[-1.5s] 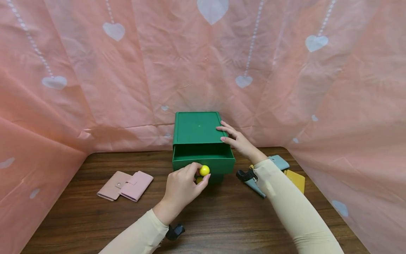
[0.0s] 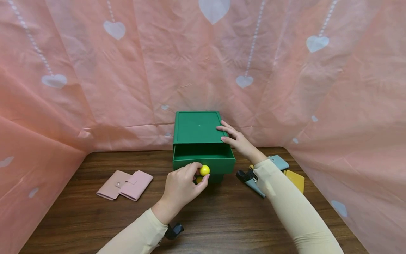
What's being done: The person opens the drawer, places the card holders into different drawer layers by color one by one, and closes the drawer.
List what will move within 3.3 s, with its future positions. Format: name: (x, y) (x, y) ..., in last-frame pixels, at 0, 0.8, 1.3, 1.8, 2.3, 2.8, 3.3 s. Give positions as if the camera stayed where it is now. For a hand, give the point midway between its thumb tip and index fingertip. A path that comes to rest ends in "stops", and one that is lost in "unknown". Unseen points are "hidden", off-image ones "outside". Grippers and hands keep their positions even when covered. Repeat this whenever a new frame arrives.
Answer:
left hand: (209, 172) (209, 173) (207, 173) (195, 173) (175, 168) (161, 166) (151, 164)

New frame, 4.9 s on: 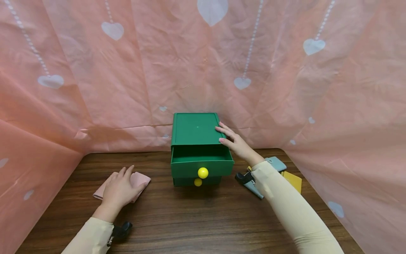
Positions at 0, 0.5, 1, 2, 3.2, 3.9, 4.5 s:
light pink card holder: (138, 181) (138, 181) (140, 183) (140, 183) (142, 176) (144, 168) (146, 159)
left hand: (143, 174) (143, 180) (144, 184) (143, 184) (146, 176) (149, 168) (153, 159)

